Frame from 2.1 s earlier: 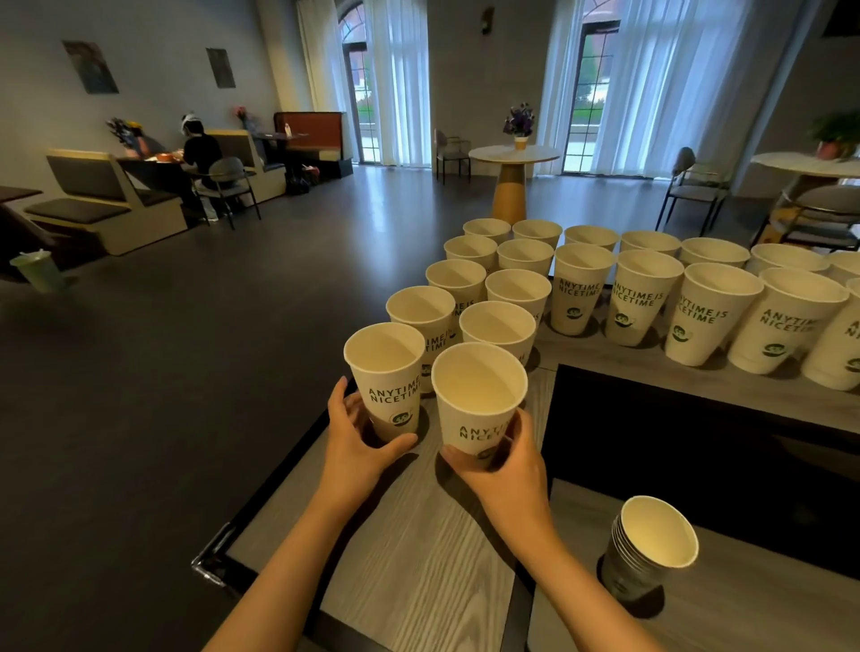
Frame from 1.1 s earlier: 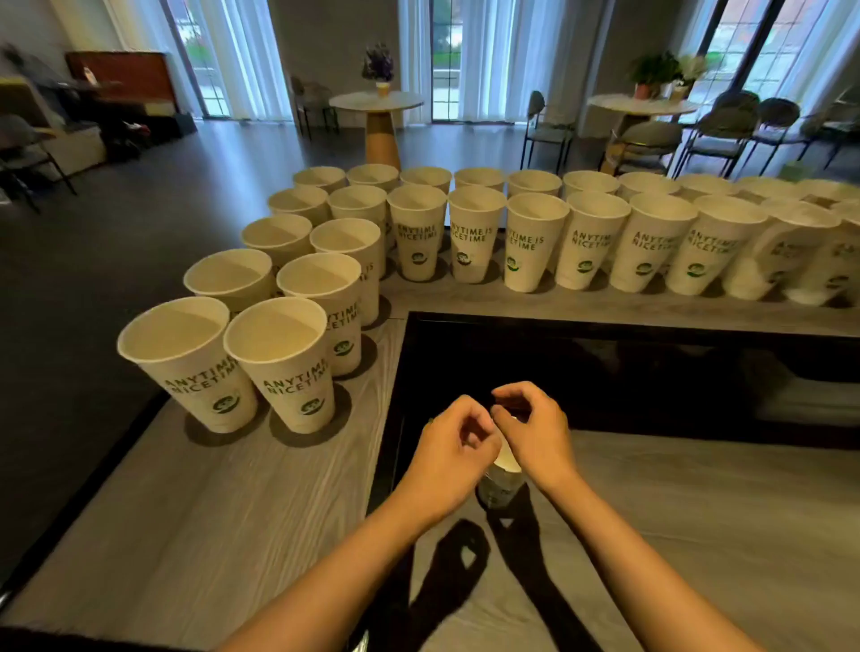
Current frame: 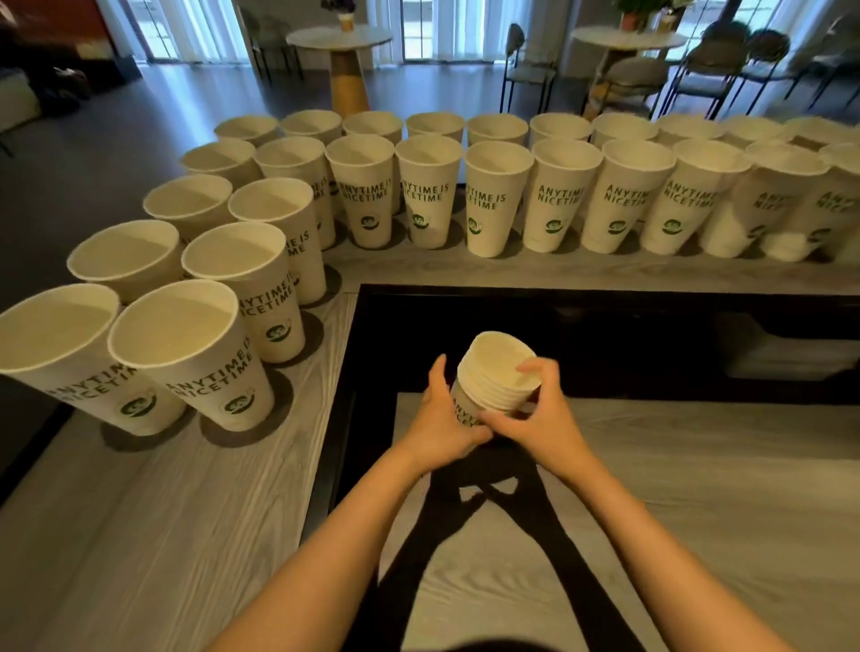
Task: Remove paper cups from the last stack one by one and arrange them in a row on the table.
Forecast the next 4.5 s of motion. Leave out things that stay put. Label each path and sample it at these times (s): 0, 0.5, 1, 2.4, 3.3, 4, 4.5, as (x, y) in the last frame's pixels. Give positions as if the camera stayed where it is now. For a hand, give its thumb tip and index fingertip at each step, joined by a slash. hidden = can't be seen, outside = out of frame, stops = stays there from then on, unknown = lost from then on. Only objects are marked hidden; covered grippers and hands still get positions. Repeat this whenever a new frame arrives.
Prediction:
stack of white paper cups: (489, 386) (328, 429) (166, 524) outside outside outside outside
white printed paper cup: hidden hidden hidden (23, 489) outside stops
left hand: (497, 430)/(442, 351) (380, 481)/(319, 363) (235, 609)/(145, 458) outside outside outside/(24, 601) outside
right hand: (484, 414)/(517, 368) (393, 328)/(390, 340) (243, 401)/(285, 421) outside/(68, 420) outside/(9, 466) outside/(76, 586) (146, 470)/(239, 340)

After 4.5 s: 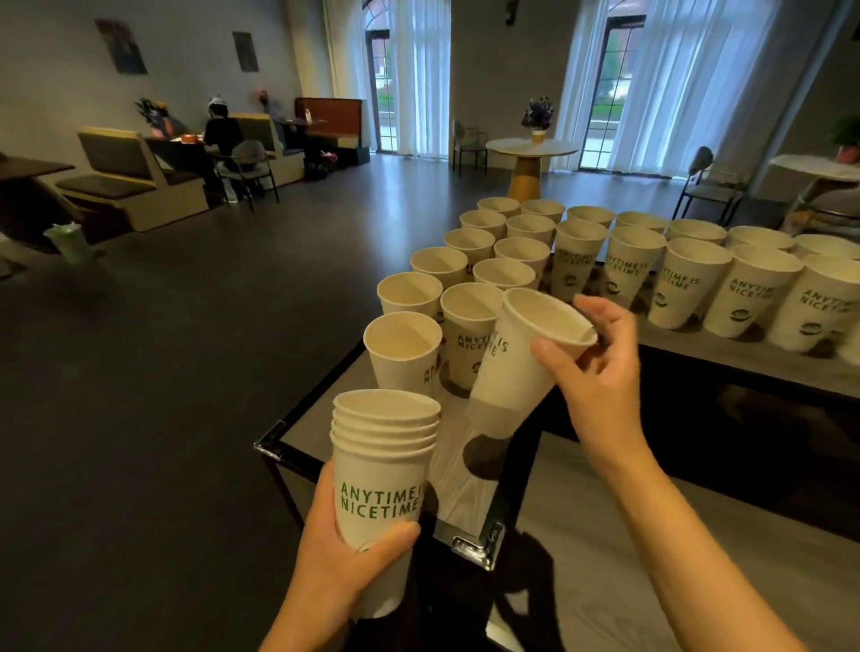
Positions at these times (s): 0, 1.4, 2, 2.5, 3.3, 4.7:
stack of white paper cups: (382, 493) (379, 515) (346, 527) (281, 543) (361, 561) (450, 626)
white printed paper cup: (527, 360) (476, 377) stops
white printed paper cup: hidden hidden (395, 396) (359, 424) (354, 408) (354, 408)
left hand: (422, 543)/(381, 450) (416, 546)/(378, 466) (390, 554)/(336, 475) (328, 550)/(276, 498) (398, 580)/(353, 505) outside/(442, 542)
right hand: (531, 341)/(574, 300) (443, 433)/(435, 407) (420, 403)/(437, 392) (349, 438)/(362, 434) (399, 475)/(374, 459) (471, 485)/(499, 401)

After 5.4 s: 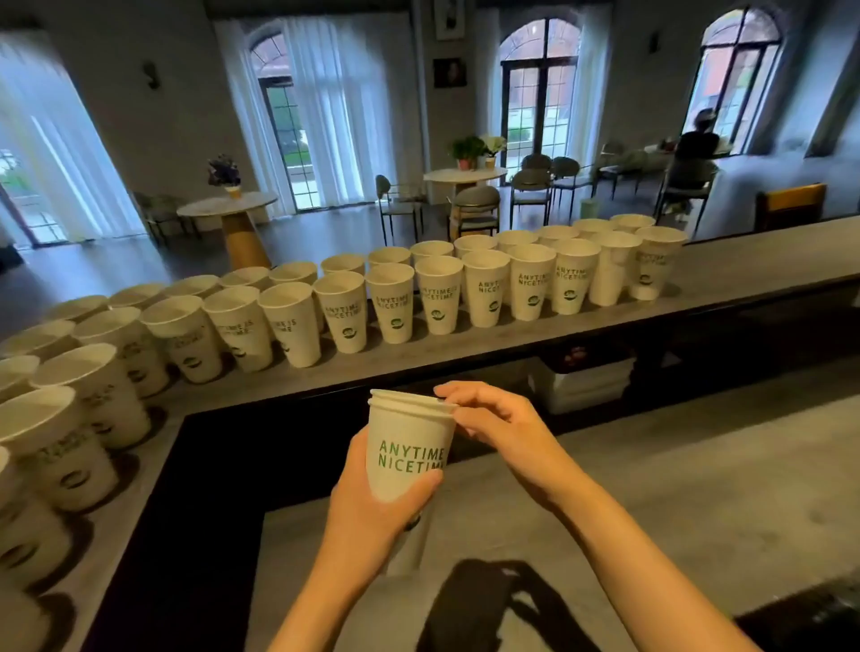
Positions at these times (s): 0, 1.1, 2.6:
stack of white paper cups: (407, 468) (668, 285) (705, 251)
white printed paper cup: hidden (714, 207) (687, 215)
left hand: (448, 471)/(398, 416) (696, 294)/(650, 271) (698, 287)/(692, 271)
right hand: (451, 413)/(433, 408) (741, 169)/(732, 161) (695, 263)/(696, 242)

